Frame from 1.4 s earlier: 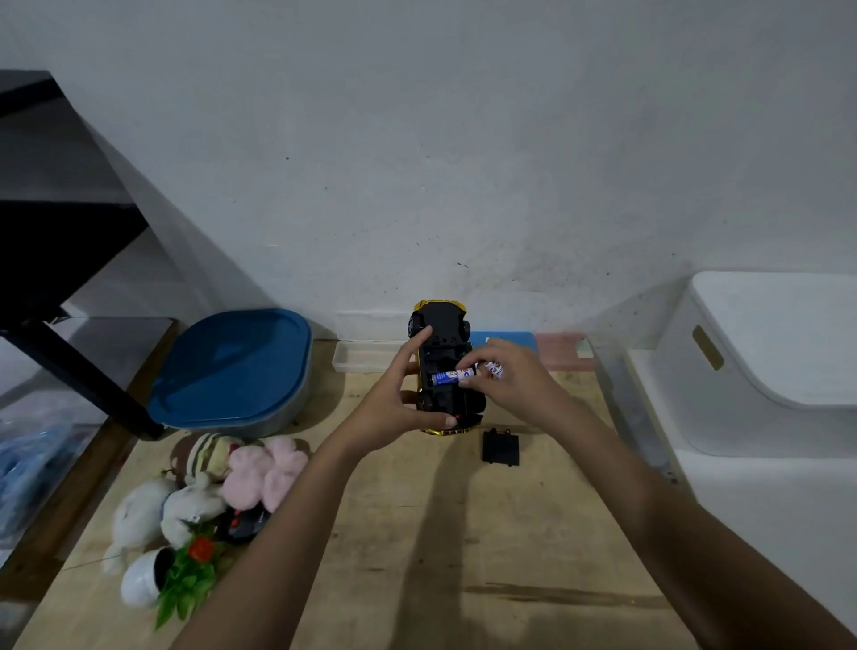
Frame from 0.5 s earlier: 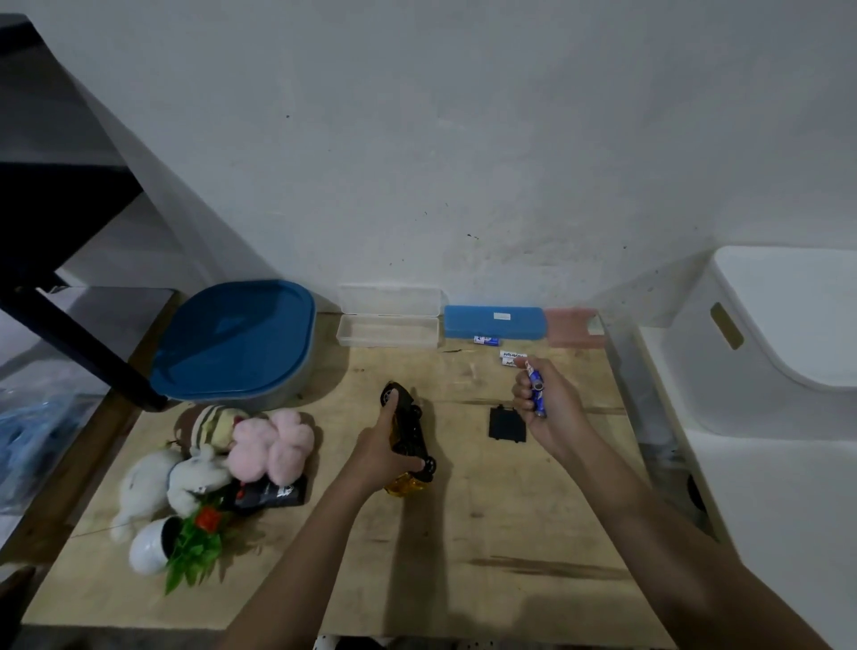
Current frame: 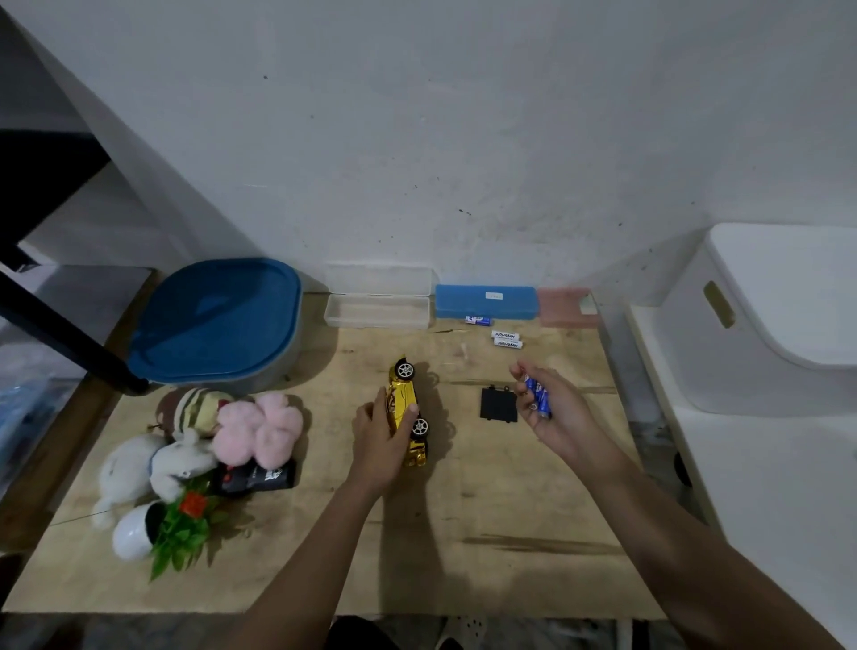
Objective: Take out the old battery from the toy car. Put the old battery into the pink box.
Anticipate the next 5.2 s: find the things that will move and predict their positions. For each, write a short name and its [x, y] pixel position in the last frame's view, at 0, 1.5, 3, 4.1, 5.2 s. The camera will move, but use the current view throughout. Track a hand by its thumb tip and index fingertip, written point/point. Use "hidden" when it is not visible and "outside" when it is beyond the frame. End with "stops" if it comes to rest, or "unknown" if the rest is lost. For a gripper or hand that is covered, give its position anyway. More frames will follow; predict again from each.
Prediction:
pair of blue batteries: [537, 395] [606, 327] [599, 303] [566, 320] [565, 326]
left hand: [415, 404]/[388, 384] [557, 330]/[552, 322] [564, 311]/[546, 299] [555, 325]/[548, 312] [554, 324]/[546, 314]
right hand: [521, 364]/[513, 364] [599, 312]/[597, 307] [581, 278]/[578, 278] [554, 313]/[563, 304] [593, 303]/[595, 307]

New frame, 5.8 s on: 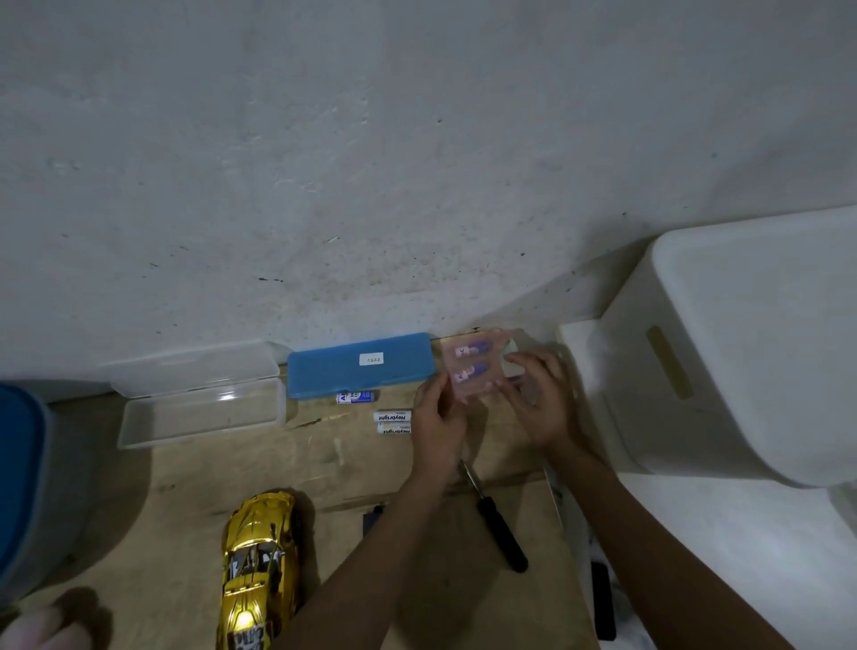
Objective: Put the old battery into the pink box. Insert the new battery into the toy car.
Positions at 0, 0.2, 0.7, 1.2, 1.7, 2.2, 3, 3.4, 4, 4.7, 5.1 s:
gold toy car: [257, 570] [257, 570] [257, 570] [257, 570] [257, 570] [257, 570] [249, 565] [178, 569] [229, 455] [208, 486] [192, 497]
pink plastic box: [479, 362] [481, 361] [479, 355] [477, 349] [479, 347] [483, 340] [497, 334] stops
blue AA battery: [355, 397] [355, 397] [355, 397] [355, 397] [355, 397] [355, 397] [348, 396] [333, 423] [288, 398] [228, 415] [180, 461]
left hand: [464, 393]/[457, 366] [459, 387]/[458, 368] [454, 379]/[451, 362] [452, 374]/[446, 351] [461, 371]/[463, 362] [444, 416]/[439, 395] [269, 569]/[210, 517] [146, 554]/[197, 517] [172, 452]/[149, 387] [246, 560]/[75, 372] [237, 575]/[42, 378]
right hand: [496, 381]/[505, 362] [497, 382]/[516, 350] [497, 375]/[516, 341] [494, 371]/[513, 336] [496, 368]/[504, 348] [484, 372]/[489, 355] [363, 407]/[355, 385] [347, 424]/[333, 405] [276, 382]/[287, 374] [239, 422]/[284, 395] [243, 450]/[228, 443]

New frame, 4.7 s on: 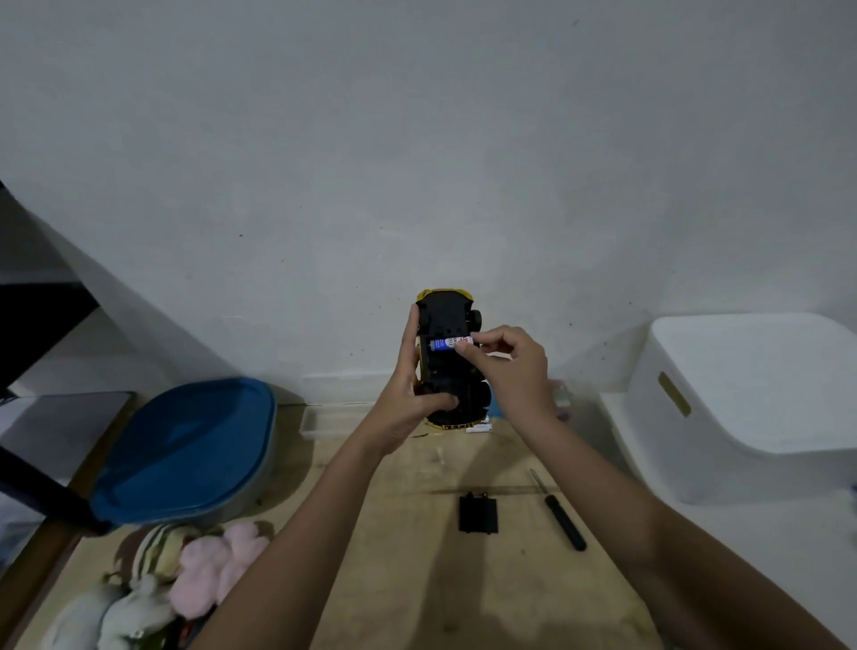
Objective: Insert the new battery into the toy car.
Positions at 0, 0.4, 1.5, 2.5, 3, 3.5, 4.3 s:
gold toy car: [450, 359] [449, 356] [384, 387] [380, 412] [371, 410] [360, 377] [371, 392]
blue AA battery: [450, 343] [449, 340] [381, 375] [378, 399] hidden hidden [363, 377]
white AA battery: [478, 429] [478, 429] [478, 429] [442, 397] [354, 402] [344, 372] [359, 386]
left hand: [456, 400]/[423, 305] [457, 398]/[420, 302] [395, 421]/[359, 345] [386, 449]/[357, 371] [371, 454]/[349, 366] [358, 419]/[341, 335] [367, 431]/[350, 350]
right hand: [459, 341]/[472, 339] [470, 340]/[473, 329] [471, 374]/[461, 371] [438, 401]/[438, 396] [357, 410]/[359, 403] [353, 377]/[338, 366] [367, 392]/[362, 389]

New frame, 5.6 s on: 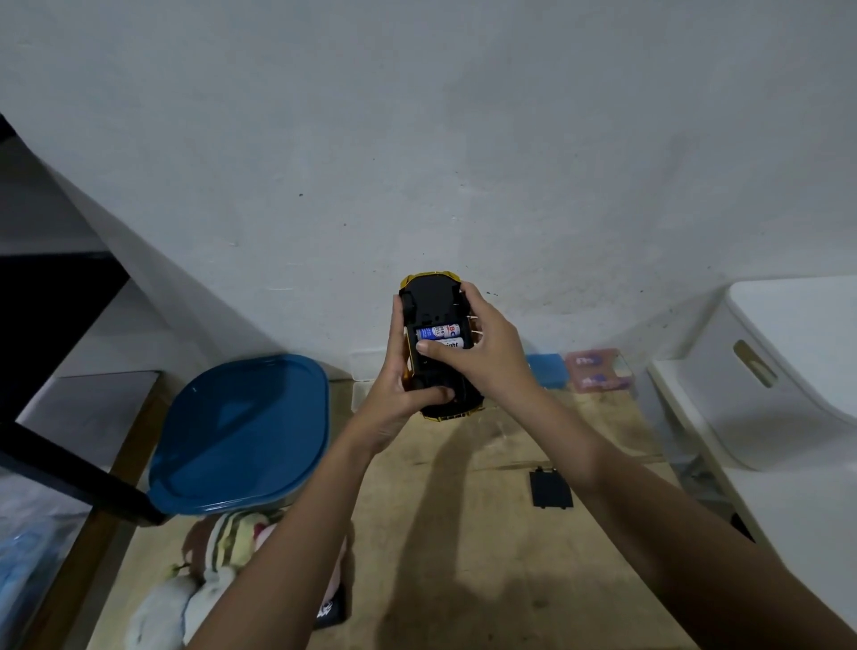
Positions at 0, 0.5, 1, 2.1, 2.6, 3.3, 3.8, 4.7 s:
gold toy car: [439, 344] [437, 374] [408, 408] [419, 355] [415, 333] [418, 328] [422, 324] [436, 310]
blue AA battery: [438, 331] [435, 361] [407, 396] [418, 342] [413, 317] [416, 313] [421, 309] [435, 293]
white AA battery: [443, 343] [440, 371] [408, 407] [417, 354] [415, 331] [418, 326] [424, 324] [436, 310]
white AA battery: hidden [528, 382] [527, 392] [445, 358] [439, 335] [437, 336] [427, 338] [436, 325]
left hand: [456, 393]/[409, 294] [442, 416]/[410, 326] [417, 444]/[390, 370] [433, 392]/[393, 309] [431, 377]/[385, 282] [431, 374]/[383, 272] [432, 374]/[392, 272] [434, 365]/[403, 249]
right hand: [415, 338]/[443, 290] [416, 370]/[447, 324] [532, 406]/[525, 387] [432, 355]/[427, 350] [446, 328]/[458, 325] [445, 334]/[459, 330] [450, 335]/[450, 331] [459, 325]/[463, 265]

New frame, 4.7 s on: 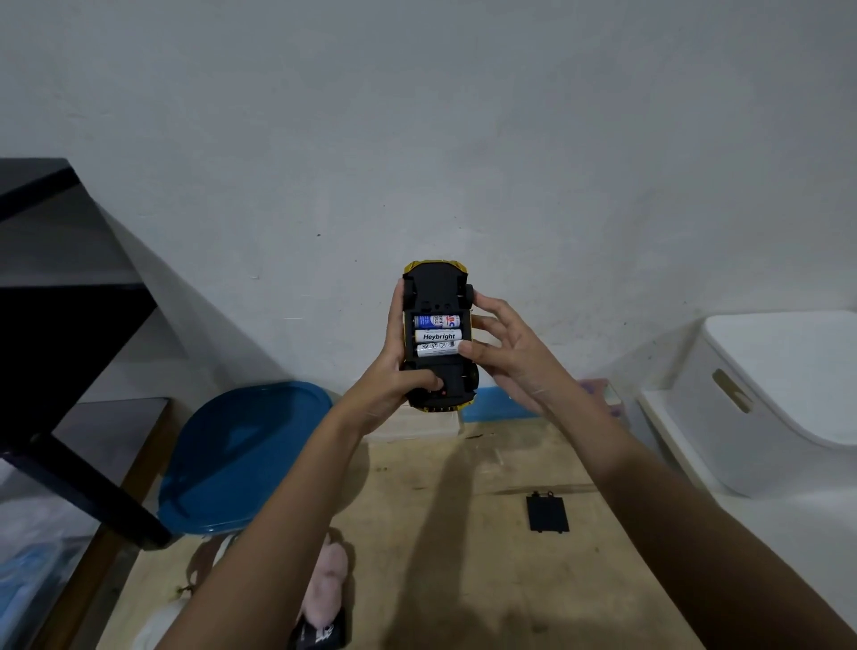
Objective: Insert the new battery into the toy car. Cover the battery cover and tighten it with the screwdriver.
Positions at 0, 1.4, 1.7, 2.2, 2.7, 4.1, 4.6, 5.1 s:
gold toy car: [438, 335] [437, 412] [451, 426] [463, 427] [449, 412] [439, 349] [437, 355] [465, 413]
blue AA battery: [437, 320] [436, 400] [451, 414] [463, 415] [448, 399] hidden hidden hidden
white AA battery: [438, 335] [437, 411] [453, 425] [463, 426] [450, 410] hidden hidden hidden
white AA battery: [438, 348] [438, 421] [453, 435] [464, 435] [451, 420] hidden hidden hidden
black battery cover: [546, 512] [546, 512] [545, 511] [546, 510] [522, 422] [439, 346] [437, 355] [467, 411]
black-handled screwdriver: hidden [629, 507] [629, 507] [629, 507] hidden hidden hidden [614, 490]
left hand: [436, 384]/[409, 281] [446, 451]/[418, 371] [457, 462]/[431, 384] [467, 460]/[443, 384] [457, 444]/[428, 370] [449, 355]/[405, 302] [430, 348]/[404, 305] [461, 404]/[441, 362]
right hand: [458, 348]/[461, 296] [545, 497]/[551, 473] [552, 529]/[559, 496] [554, 524]/[562, 503] [536, 428]/[542, 413] [453, 352]/[461, 328] [454, 360]/[450, 341] [603, 492]/[606, 478]

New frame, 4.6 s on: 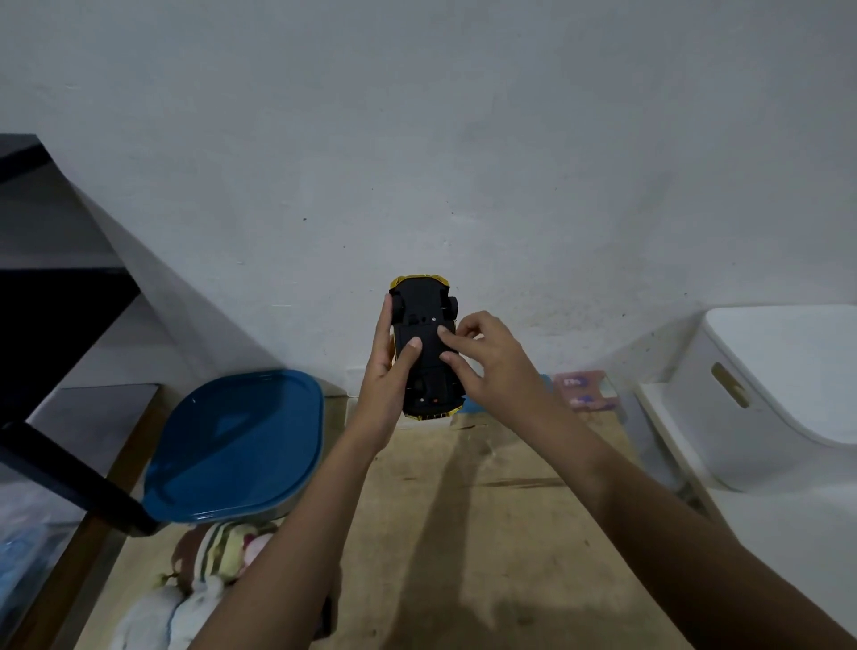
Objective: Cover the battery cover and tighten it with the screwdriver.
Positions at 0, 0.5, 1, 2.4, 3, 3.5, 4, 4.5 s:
gold toy car: [426, 346] [455, 405] [456, 383] [430, 353] [425, 334] [425, 332] [429, 332] [421, 327]
black battery cover: [426, 346] [457, 403] [458, 380] [434, 351] [429, 331] [431, 329] [434, 329] [427, 325]
black-handled screwdriver: hidden [606, 485] [570, 386] [492, 326] [481, 306] [490, 299] stops
left hand: [418, 339]/[392, 293] [451, 396]/[431, 353] [451, 374]/[429, 334] [425, 347]/[401, 304] [423, 324]/[396, 277] [424, 323]/[393, 274] [424, 326]/[397, 277] [418, 322]/[389, 275]
right hand: [443, 352]/[440, 332] [595, 487]/[599, 472] [563, 389]/[566, 382] [490, 312]/[503, 315] [477, 292]/[485, 289] [483, 292]/[496, 283] [486, 282]/[509, 291] [484, 294]/[494, 292]

